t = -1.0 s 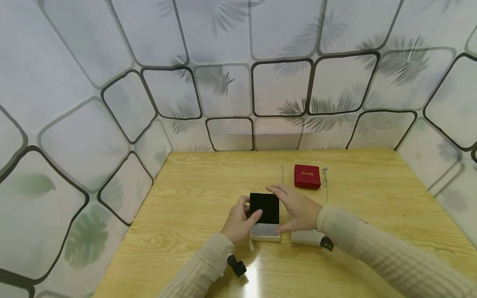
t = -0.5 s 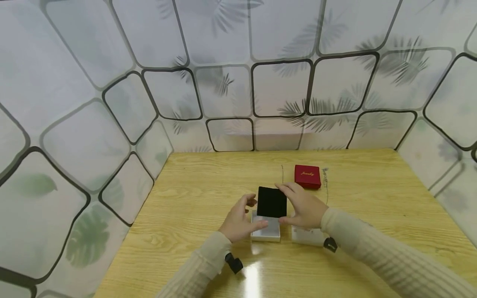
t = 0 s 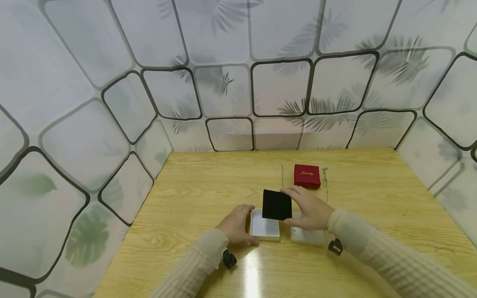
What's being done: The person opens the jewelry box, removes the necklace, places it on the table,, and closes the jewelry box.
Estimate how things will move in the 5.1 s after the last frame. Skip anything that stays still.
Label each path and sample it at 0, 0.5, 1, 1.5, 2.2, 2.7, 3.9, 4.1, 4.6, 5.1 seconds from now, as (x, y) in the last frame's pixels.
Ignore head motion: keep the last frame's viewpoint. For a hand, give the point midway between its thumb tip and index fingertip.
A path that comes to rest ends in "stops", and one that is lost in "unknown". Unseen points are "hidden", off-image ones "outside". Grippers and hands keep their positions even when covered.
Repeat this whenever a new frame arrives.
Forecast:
black square foam insert: (277, 204) (269, 217) (271, 216) (272, 213) (272, 213) (265, 210) (268, 221) (269, 225) (267, 224) hidden
white jewelry box base: (265, 225) (268, 221) (271, 218) (272, 215) (272, 214) (265, 212) (272, 226) (273, 227) (269, 226) hidden
white box lid with pink print: (306, 233) (306, 233) (306, 233) (306, 233) (306, 233) (306, 227) (284, 210) (279, 208) (278, 209) (279, 214)
left hand: (257, 223) (261, 218) (264, 216) (265, 207) (265, 210) (257, 210) (270, 213) stops
right hand: (281, 205) (273, 217) (276, 217) (277, 214) (277, 212) (306, 227) (287, 206) (281, 207) (279, 214) (281, 217)

